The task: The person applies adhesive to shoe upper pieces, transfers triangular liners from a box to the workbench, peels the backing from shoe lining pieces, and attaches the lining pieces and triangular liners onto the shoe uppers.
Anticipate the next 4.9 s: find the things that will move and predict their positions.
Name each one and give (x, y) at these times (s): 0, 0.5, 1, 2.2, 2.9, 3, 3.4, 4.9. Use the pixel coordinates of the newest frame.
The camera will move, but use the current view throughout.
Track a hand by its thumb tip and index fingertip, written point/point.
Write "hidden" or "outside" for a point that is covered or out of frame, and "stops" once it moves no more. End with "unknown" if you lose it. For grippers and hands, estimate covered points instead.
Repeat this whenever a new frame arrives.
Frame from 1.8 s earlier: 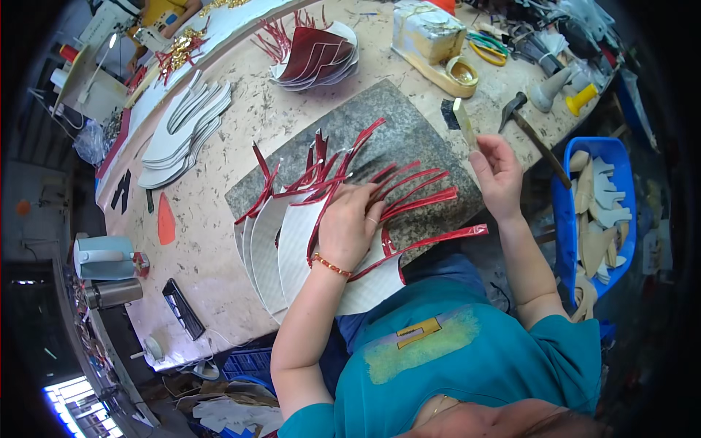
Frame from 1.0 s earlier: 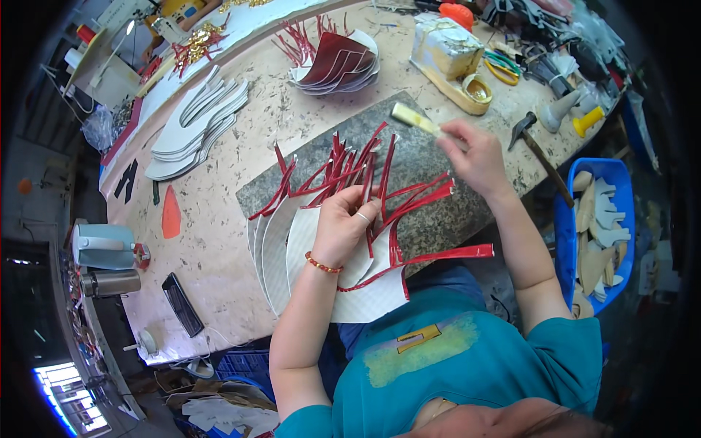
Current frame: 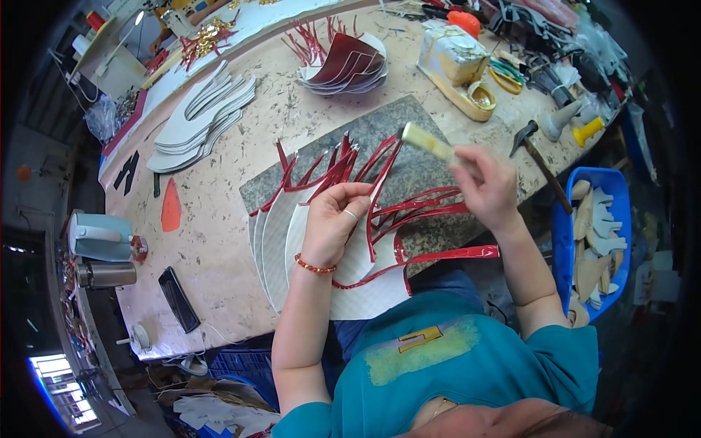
glue brush: (429, 143) (480, 92) (488, 100) (417, 131) (454, 122) (445, 144) (395, 189) (444, 130)
left hand: (366, 200)/(370, 187) (375, 209)/(383, 198) (387, 225)/(376, 200) (357, 204)/(360, 198) (368, 217)/(376, 203) (366, 215)/(371, 202) (363, 208)/(356, 186) (357, 199)/(355, 189)
right hand: (453, 165)/(459, 154) (496, 117)/(501, 110) (505, 112)/(511, 107) (442, 149)/(447, 139) (468, 153)/(471, 140) (456, 167)/(460, 152) (424, 197)/(430, 183) (456, 158)/(455, 145)

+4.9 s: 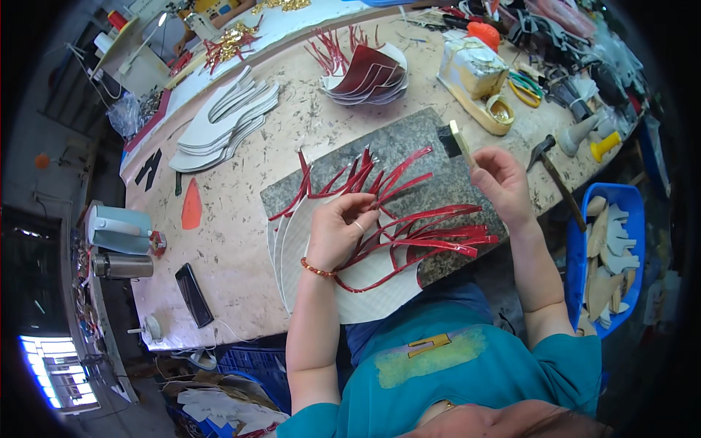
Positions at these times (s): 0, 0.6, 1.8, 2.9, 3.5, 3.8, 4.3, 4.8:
glue brush: (461, 145) (395, 170) (470, 123) (500, 90) (511, 95) stops
fanned stack of white shoe uppers with red straps: (348, 252) (346, 252) (342, 251) (358, 251) (349, 267) (361, 272) (369, 275) (383, 277)
grey plastic cone: (576, 135) (576, 135) (576, 135) (576, 135) (578, 125) (578, 122) (520, 79) (556, 96)
left hand: (373, 210)/(372, 200) (367, 211)/(369, 195) (383, 206)/(379, 182) (392, 225)/(380, 187) (307, 260)/(270, 221) (316, 258)/(294, 227) (328, 278)/(320, 252) (373, 178)/(374, 137)
right hand: (471, 174)/(471, 160) (418, 191)/(425, 176) (478, 150)/(484, 139) (529, 99)/(528, 90) (586, 92)/(599, 100) (588, 99)/(589, 102) (511, 53)/(515, 57) (582, 83)/(576, 91)

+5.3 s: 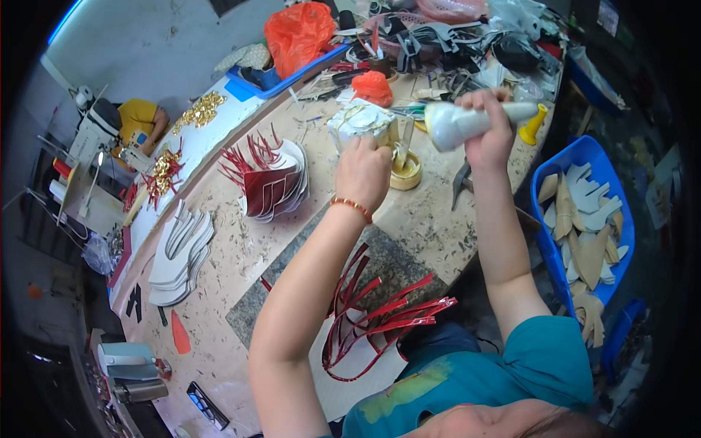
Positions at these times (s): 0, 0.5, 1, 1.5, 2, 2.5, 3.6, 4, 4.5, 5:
fanned stack of white shoe uppers with red straps: (353, 359) (353, 359) (353, 359) (353, 359) (329, 363) (328, 358) (362, 321) (357, 323) (350, 335) (177, 320)
grey plastic cone: (473, 122) (499, 193) (587, 194) (434, 93) (403, 151) (395, 156) (481, 92) (495, 89) (482, 99) (482, 99)
yellowed glue dispenser with well: (368, 134) (368, 134) (368, 134) (368, 134) (368, 134) (354, 153) (448, 108) (463, 107) (445, 115) (445, 115)
left hand: (385, 163)/(385, 158) (389, 135)/(389, 134) (480, 139)/(486, 140) (354, 265)/(358, 231) (263, 366)/(257, 352) (281, 395)/(276, 377) (346, 365)/(320, 343) (346, 368)/(319, 348) (328, 379)/(311, 356) (182, 369)/(169, 346)
right hand: (484, 93)/(490, 97) (502, 180)/(505, 183) (618, 209)/(612, 210) (411, 71)/(422, 73) (394, 136)/(402, 134) (385, 138)/(393, 135) (508, 83)/(498, 70) (528, 85)/(511, 75) (366, 137)/(371, 104) (299, 227)/(290, 216)

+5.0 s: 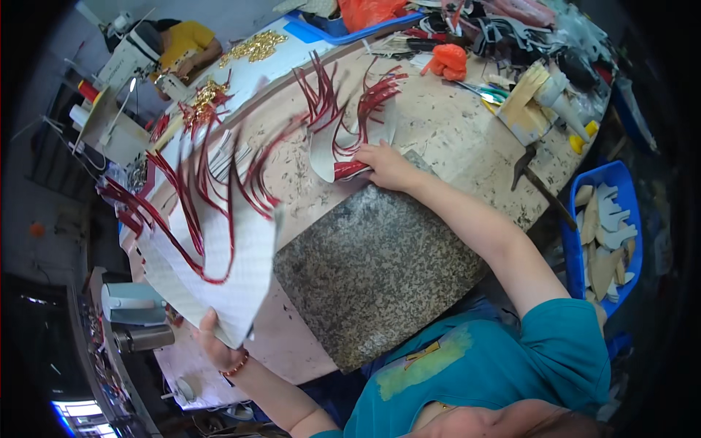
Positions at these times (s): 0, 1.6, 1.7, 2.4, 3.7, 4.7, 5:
fanned stack of white shoe uppers with red straps: (214, 257) (292, 187) stops
left hand: (213, 315)/(197, 287) outside outside outside outside (277, 429)/outside (270, 437)/outside
right hand: (363, 175)/(356, 163) (384, 133)/(387, 125) (385, 130)/(388, 123) (386, 128)/(389, 120) (389, 136)/(392, 126) stops

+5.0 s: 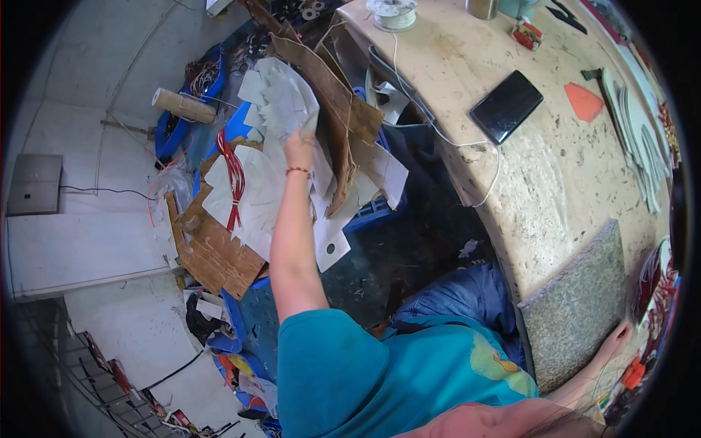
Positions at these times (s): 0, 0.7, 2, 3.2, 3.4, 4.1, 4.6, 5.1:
large white backing sheets with liner pieces: (285, 104) (218, 94) (242, 244) stops
bunch of white triangular liners: hidden (304, 112) (304, 112) (304, 112) (304, 112) (302, 102) (255, 127) (218, 51)
left hand: (313, 131)/(306, 129) (172, 81)/(170, 81) (280, 129)/(269, 127) (264, 155)/(268, 147) (311, 174)/(301, 160) (311, 116)/(306, 116) (253, 140)/(249, 134) (247, 92)/(236, 81)
right hand: (625, 324)/(625, 325) (623, 324)/(623, 324) (575, 420)/(575, 426) (587, 380)/(589, 386) (588, 378)/(590, 383) (579, 388)/(580, 395) (574, 389)/(574, 396) (551, 419)/(544, 424)

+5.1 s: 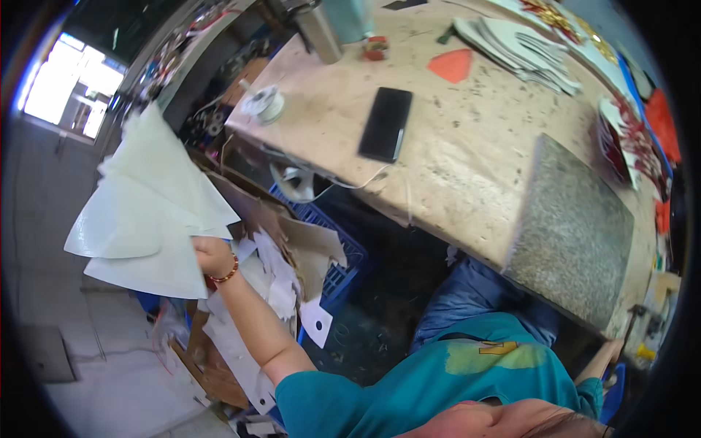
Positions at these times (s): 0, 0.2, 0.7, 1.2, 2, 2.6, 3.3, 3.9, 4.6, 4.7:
bunch of white triangular liners: (151, 208) (388, 125) (453, 158) (451, 154) (451, 154) hidden hidden hidden hidden hidden
left hand: (187, 232)/(175, 226) (372, 163)/(374, 139) (431, 210)/(431, 193) (435, 192)/(432, 189) (588, 295)/(583, 295) (597, 344)/(603, 347) (600, 338)/(604, 339) stops
right hand: (626, 322)/(622, 331) (619, 349)/(613, 357) (625, 337)/(627, 340) (628, 314)/(633, 312) (601, 331)/(606, 331) (572, 422)/(575, 421) (573, 398)/(571, 414) unknown

